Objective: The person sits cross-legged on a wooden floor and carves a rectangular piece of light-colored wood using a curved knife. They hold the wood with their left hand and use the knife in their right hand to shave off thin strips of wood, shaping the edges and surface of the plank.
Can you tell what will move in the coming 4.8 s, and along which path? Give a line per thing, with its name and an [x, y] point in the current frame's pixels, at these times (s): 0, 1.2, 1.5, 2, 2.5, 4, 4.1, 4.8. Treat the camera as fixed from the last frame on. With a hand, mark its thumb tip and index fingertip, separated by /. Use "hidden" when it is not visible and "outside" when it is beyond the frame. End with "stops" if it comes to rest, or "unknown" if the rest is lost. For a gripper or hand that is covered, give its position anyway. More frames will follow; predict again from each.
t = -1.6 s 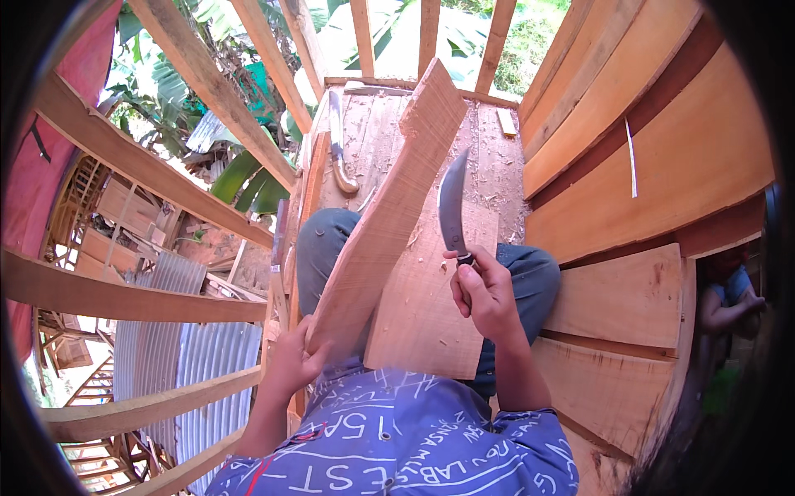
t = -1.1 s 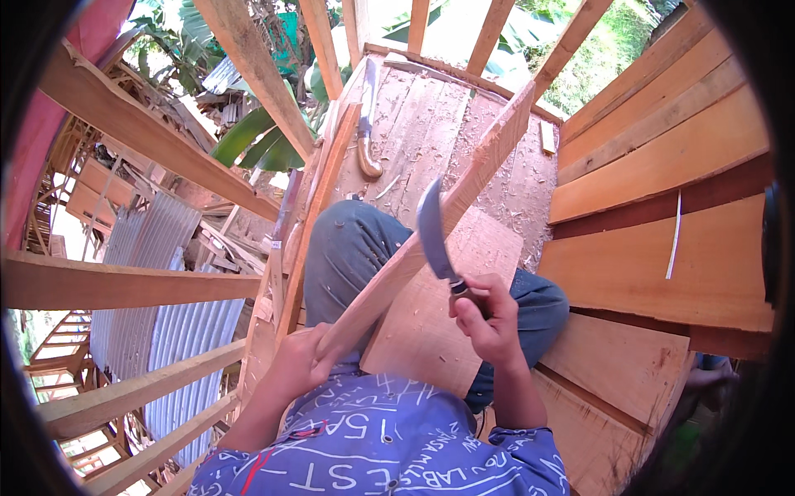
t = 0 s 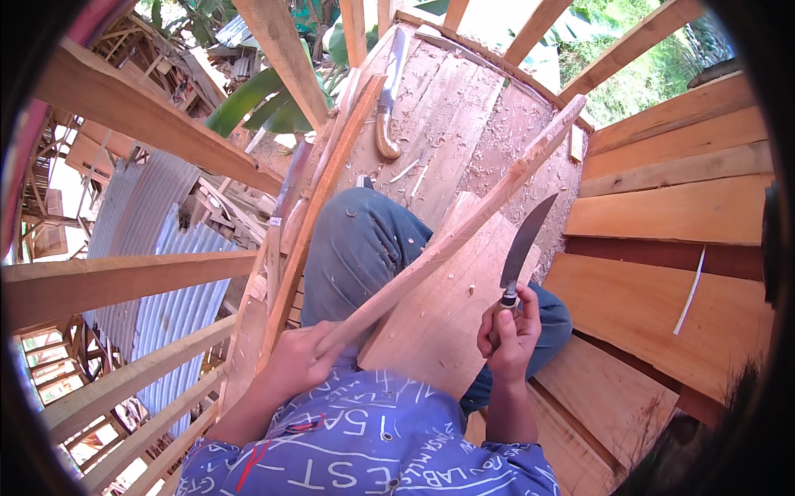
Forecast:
long notched wooden plank: [460, 236] [540, 235] [498, 248] [474, 297] [466, 283] [456, 315] [460, 322] [469, 340]
curved carving knife: [513, 270] [599, 325] [597, 326] [586, 276] [575, 295] [500, 306] [493, 310] [545, 315]
left hand: [340, 352]/[337, 333] [462, 362]/[483, 327] [452, 312]/[495, 295] [442, 314]/[449, 308] [451, 296]/[428, 286] [459, 335]/[477, 288] [461, 342]/[488, 293] [481, 362]/[500, 305]
right hand: [507, 309]/[511, 283] [542, 356]/[568, 338] [546, 371]/[567, 342] [581, 305]/[564, 296] [546, 312]/[552, 303] [506, 314]/[504, 333] [489, 320]/[485, 333] [506, 317]/[503, 332]

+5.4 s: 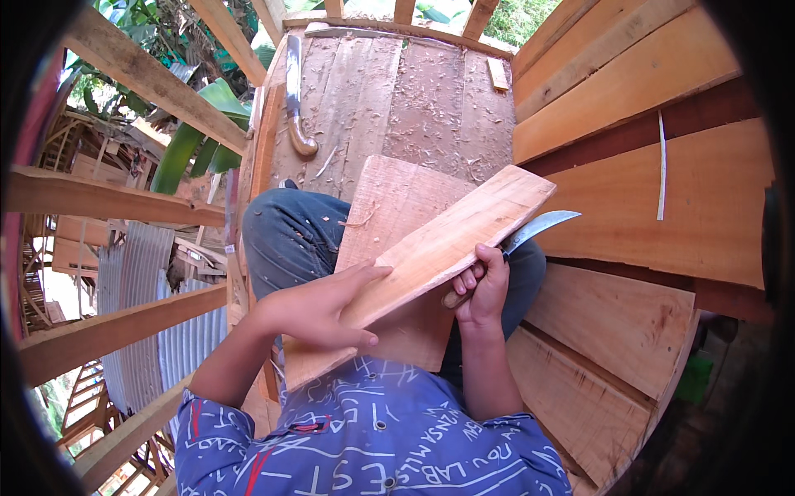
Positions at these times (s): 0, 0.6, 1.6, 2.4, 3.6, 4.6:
long notched wooden plank: [416, 267] [416, 254] [418, 249] [421, 251] [422, 253] [419, 246]
curved carving knife: [515, 241] [432, 297] [457, 267] [485, 265] [439, 288] [450, 250]
left hand: [375, 343]/[383, 265] [385, 310]/[394, 254] [398, 317]/[400, 259] [400, 326]/[400, 266] [396, 328]/[404, 268] [389, 318]/[399, 268]
right hand: [479, 243]/[481, 256] [432, 305]/[450, 318] [450, 275]/[485, 289] [479, 272]/[502, 292] [437, 288]/[465, 300] [436, 253]/[474, 258]

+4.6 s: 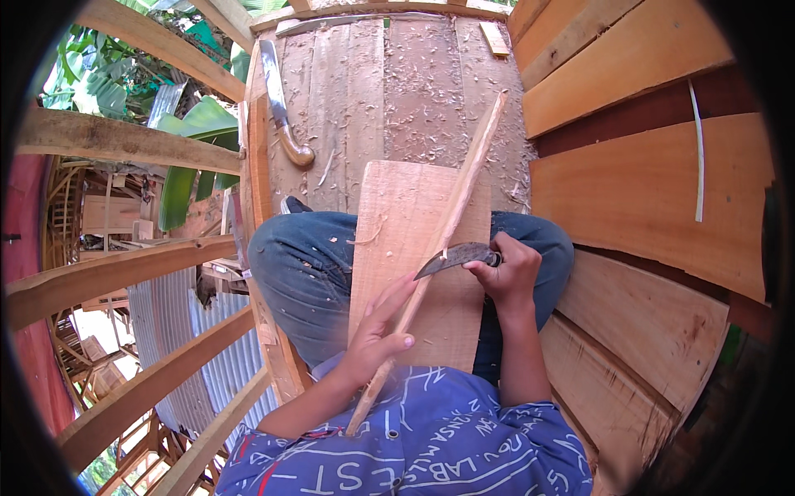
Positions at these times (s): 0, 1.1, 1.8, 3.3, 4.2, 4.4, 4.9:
long notched wooden plank: [435, 258] [453, 273] [459, 275] [449, 232] [424, 232] stops
curved carving knife: [470, 254] [498, 259] [508, 280] [549, 205] [429, 261] [434, 256] [447, 241]
left hand: [412, 341]/[417, 282] [429, 354]/[435, 298] [436, 353]/[438, 296] [394, 326]/[405, 305] [350, 350]/[336, 346] stops
right hand: [454, 263]/[496, 257] [493, 272]/[516, 287] [505, 293]/[548, 306] [508, 235]/[485, 218] [438, 280]/[459, 287] [439, 272]/[466, 280] [446, 255]/[483, 259]

